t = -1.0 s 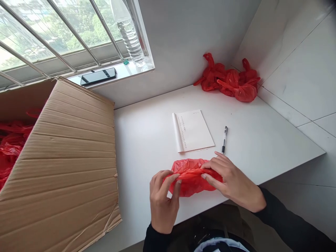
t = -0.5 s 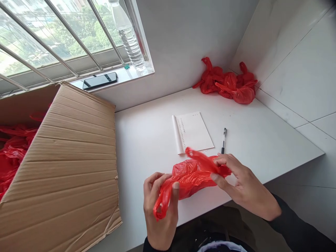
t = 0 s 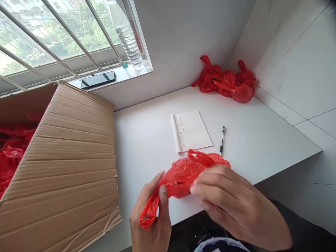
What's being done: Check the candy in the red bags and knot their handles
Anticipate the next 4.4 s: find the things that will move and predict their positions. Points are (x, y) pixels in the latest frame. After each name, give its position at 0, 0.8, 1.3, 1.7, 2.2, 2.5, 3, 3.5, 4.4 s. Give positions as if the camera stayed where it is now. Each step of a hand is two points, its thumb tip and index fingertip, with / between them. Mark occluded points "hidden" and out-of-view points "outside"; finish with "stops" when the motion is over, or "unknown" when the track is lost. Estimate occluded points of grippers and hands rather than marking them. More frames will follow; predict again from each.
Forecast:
red plastic bag of candy: (187, 176) (191, 176) (189, 183) (194, 183) (189, 186) (188, 187) (188, 184) (186, 185) (191, 183)
left hand: (166, 187)/(165, 175) (182, 185)/(177, 179) (169, 181)/(173, 176) (171, 178)/(174, 170) (166, 179)/(169, 170) (168, 178)/(170, 170) (168, 177)/(170, 171) (165, 178)/(168, 171) (167, 177)/(171, 170)
right hand: (203, 198)/(194, 194) (206, 177)/(194, 155) (198, 177)/(190, 170) (218, 186)/(209, 176) (192, 177)/(182, 175) unknown

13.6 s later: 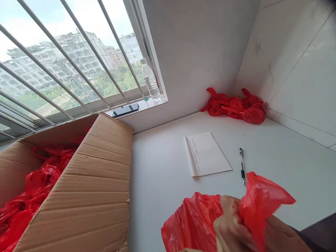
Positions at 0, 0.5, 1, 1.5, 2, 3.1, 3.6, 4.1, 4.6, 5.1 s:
red plastic bag of candy: (197, 224) (202, 218) (208, 231) (203, 218) (200, 217) (204, 218) (204, 224) (208, 225) (207, 224) (206, 220)
right hand: (239, 210)/(247, 236) (203, 156)/(206, 173) (187, 188)/(192, 199) (193, 190)/(195, 186) (201, 199)/(200, 200) (196, 192)/(192, 182) (198, 194)/(204, 190) (199, 186)/(189, 194) (200, 193)/(199, 191) (205, 179)/(201, 182)

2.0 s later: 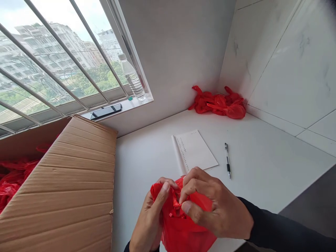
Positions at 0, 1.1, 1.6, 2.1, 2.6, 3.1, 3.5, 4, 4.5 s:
red plastic bag of candy: (185, 224) (190, 223) (190, 230) (194, 230) (194, 229) (193, 224) (187, 213) (185, 215) (181, 217)
left hand: (170, 183)/(175, 190) (179, 192)/(183, 184) (181, 190)/(181, 194) (173, 205)/(186, 198) (174, 204)/(172, 195) (166, 214)/(172, 199) (162, 232)/(163, 212) (157, 227)/(170, 219) (150, 232)/outside
right hand: (185, 204)/(183, 205) (181, 195)/(178, 185) (184, 197)/(190, 192) (184, 189)/(175, 198) (185, 196)/(185, 194) (190, 181)/(187, 184) (202, 167)/(199, 170) (199, 168)/(198, 170) (197, 166)/(191, 173)

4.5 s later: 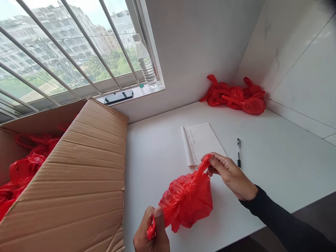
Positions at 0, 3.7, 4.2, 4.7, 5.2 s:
red plastic bag of candy: (253, 106) (253, 106) (255, 96) (192, 161) (181, 198)
right hand: (208, 155)/(200, 162) (225, 131)/(219, 127) (248, 96)/(249, 90) (228, 166)/(214, 154) (205, 205)/(201, 196)

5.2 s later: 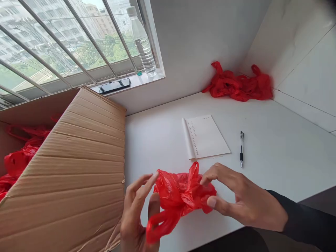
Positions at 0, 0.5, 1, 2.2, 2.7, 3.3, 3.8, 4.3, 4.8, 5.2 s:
red plastic bag of candy: (183, 193) (182, 198) (181, 196) hidden (178, 202) (181, 203) (175, 202) (174, 202) (173, 203) (176, 206)
left hand: (159, 198)/(163, 179) (175, 214)/(183, 211) (156, 205)/(156, 201) unknown
right hand: (209, 200)/(204, 190) (193, 214)/(193, 203) (206, 189)/(209, 194) (234, 181)/(236, 169) (219, 205)/(215, 223) (198, 199)/(185, 203) (191, 194)/(191, 196) (204, 200)/(202, 206) (196, 210)/(185, 200) (203, 203)/(194, 202)

